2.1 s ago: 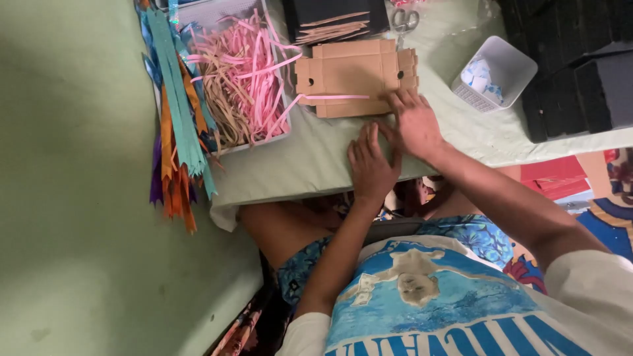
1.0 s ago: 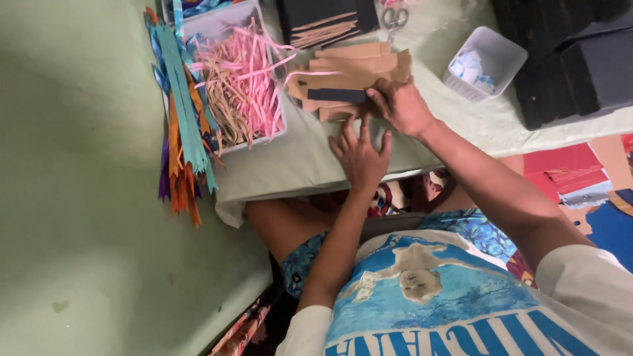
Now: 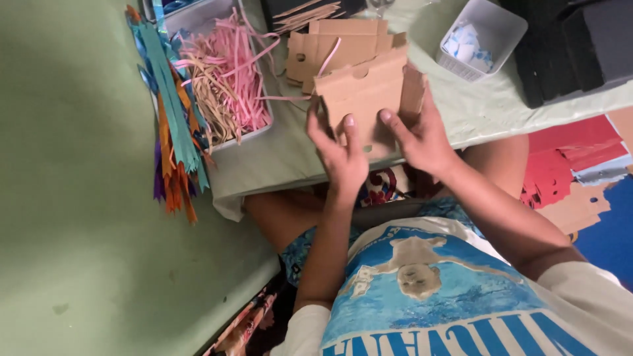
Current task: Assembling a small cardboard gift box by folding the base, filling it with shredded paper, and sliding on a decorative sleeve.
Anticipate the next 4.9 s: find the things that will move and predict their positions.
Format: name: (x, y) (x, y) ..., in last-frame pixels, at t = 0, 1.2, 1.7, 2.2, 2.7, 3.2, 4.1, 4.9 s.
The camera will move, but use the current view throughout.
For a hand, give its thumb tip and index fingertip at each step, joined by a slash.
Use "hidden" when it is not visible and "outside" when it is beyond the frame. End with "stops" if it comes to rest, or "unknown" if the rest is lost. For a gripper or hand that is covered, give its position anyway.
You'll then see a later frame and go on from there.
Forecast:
black and brown cardboard box base: (368, 104) (364, 112) (365, 119) (369, 129) (376, 140) (378, 148) (382, 158) (367, 145)
left hand: (350, 122)/(315, 104) (343, 121)/(327, 93) (343, 118)/(317, 91) (331, 115)/(328, 100) (339, 115)/(339, 113) (346, 113)/(345, 109) (355, 129)/(353, 126) (328, 141)/(323, 131)
right hand: (386, 110)/(399, 70) (378, 107)/(379, 66) (377, 104)/(379, 68) (390, 93)/(375, 84) (390, 94)/(383, 90) (382, 101)/(381, 98) (377, 123)/(388, 121) (389, 129)/(408, 93)

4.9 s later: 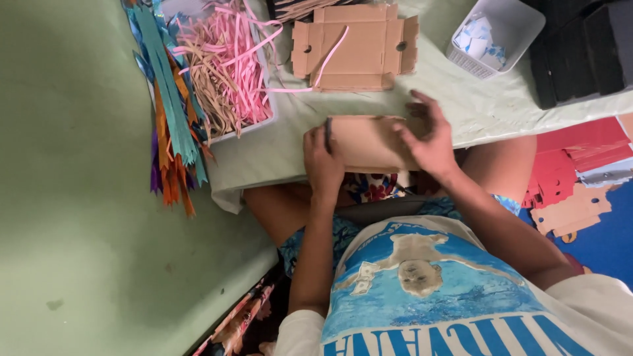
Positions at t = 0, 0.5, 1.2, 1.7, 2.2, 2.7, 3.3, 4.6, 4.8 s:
black and brown cardboard box base: (370, 143) (366, 120) (359, 110) (376, 114) (376, 114) (374, 128) (382, 147) (386, 147) (368, 126)
left hand: (330, 138)/(326, 128) (345, 129)/(306, 113) (328, 133)/(303, 117) (370, 136)/(338, 107) (347, 111)/(340, 96) (341, 117)/(321, 102) (358, 126)/(348, 120) (353, 128)/(350, 128) (337, 135)/(328, 128)
right hand: (394, 127)/(414, 91) (377, 132)/(419, 79) (396, 119)/(425, 63) (396, 116)/(424, 63) (404, 84)/(390, 73) (397, 93)/(389, 71) (400, 101)/(390, 104) (386, 119)/(385, 106) (389, 120)/(395, 90)

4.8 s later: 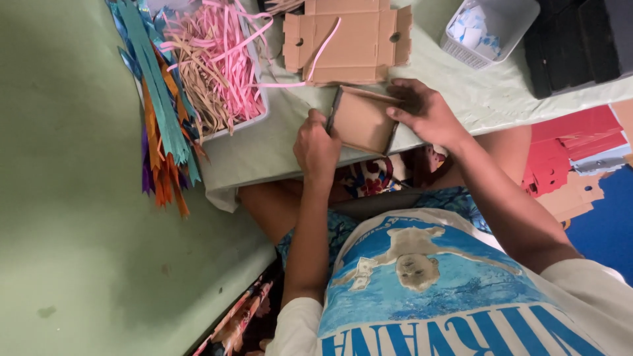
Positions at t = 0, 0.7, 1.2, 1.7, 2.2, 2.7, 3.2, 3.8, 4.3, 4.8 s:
black and brown cardboard box base: (364, 121) (368, 123) (371, 109) (369, 112) (372, 107) (369, 117) (367, 111) (388, 106) (380, 106) (365, 108)
left hand: (332, 130)/(324, 123) (354, 128)/(319, 104) (365, 128)/(321, 105) (366, 132)/(332, 115) (377, 134)/(331, 110) (379, 139)/(317, 108) (371, 144)/(341, 128) (367, 151)/(338, 114) (356, 142)/(347, 117) (375, 132)/(323, 113)
right hand: (384, 114)/(390, 83) (365, 134)/(412, 88) (375, 136)/(420, 87) (369, 130)/(401, 85) (419, 100)/(413, 71) (374, 142)/(407, 82) (369, 135)/(394, 97) (430, 90)/(429, 66) (418, 92)/(438, 68) (371, 133)/(402, 83)

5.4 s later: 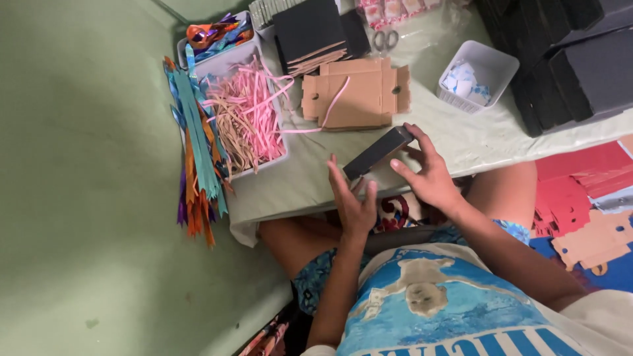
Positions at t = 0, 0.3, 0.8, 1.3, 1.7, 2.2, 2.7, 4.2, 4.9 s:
black and brown cardboard box base: (378, 153) (382, 146) (371, 147) (372, 149) (382, 149) (370, 143) (377, 151) (366, 175) (377, 178)
left hand: (372, 180)/(327, 161) (373, 176)/(344, 153) (378, 175)/(333, 150) (375, 176)/(342, 153) (367, 176)/(340, 152) (363, 174)/(328, 155) (371, 172)/(332, 152) (334, 173)/(334, 164) (347, 190)/(333, 162)
right hand: (388, 161)/(405, 123) (424, 142)/(418, 129) (379, 170)/(400, 129) (381, 170)/(399, 134) (408, 151)/(422, 120) (388, 175)/(412, 125) (380, 174)/(412, 132) (384, 206)/(403, 150) (398, 215)/(399, 135)

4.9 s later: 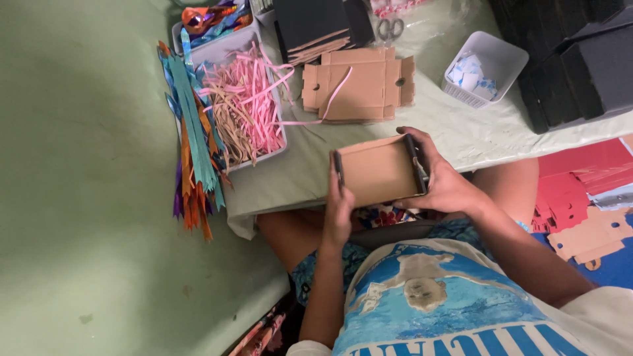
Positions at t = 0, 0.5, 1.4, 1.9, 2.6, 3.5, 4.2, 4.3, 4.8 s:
black and brown cardboard box base: (380, 171) (385, 160) (367, 135) (371, 149) (368, 150) (360, 157) (355, 154) stops
left hand: (348, 183)/(334, 154) (389, 190)/(345, 165) (372, 163)/(324, 138) (379, 175)/(337, 145) (362, 172)/(322, 144) (363, 191)/(333, 158) (357, 181)/(328, 159) (359, 182)/(331, 162) (357, 184)/(339, 170)
right hand: (399, 210)/(403, 127) (401, 196)/(417, 120) (380, 167)/(403, 105) (384, 180)/(400, 131) (382, 187)/(402, 132) (375, 195)/(387, 154) (373, 183)/(390, 135) (366, 170)/(379, 130) (233, 140)/(230, 135)

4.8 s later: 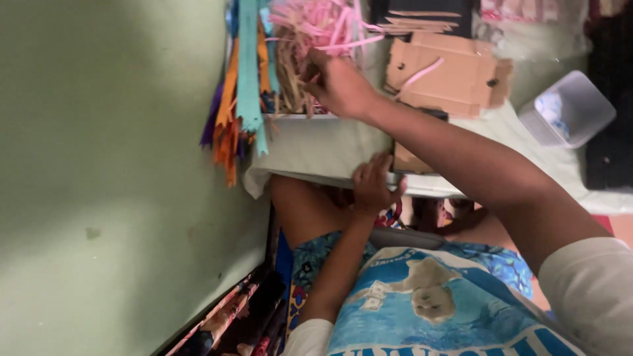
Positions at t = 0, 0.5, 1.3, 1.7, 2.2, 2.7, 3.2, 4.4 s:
bunch of tan shredded paper: hidden (286, 51) outside outside (298, 93) (286, 150) (292, 163) (311, 100)
bunch of pink shredded paper: hidden hidden hidden hidden hidden (343, 77) (350, 41) (345, 13)
left hand: (404, 178)/(390, 158) (403, 176)/(393, 155) (361, 156)/(337, 138) (360, 2)/outside (297, 71)/(278, 32) (285, 107)/(283, 129) (299, 137)/(299, 158) (328, 84)/(317, 71)
right hand: (305, 84)/(305, 76) (287, 57)/(280, 60) outside outside (369, 38)/(360, 22) (336, 100)/(344, 71) (351, 36)/(356, 47) outside/(387, 4)

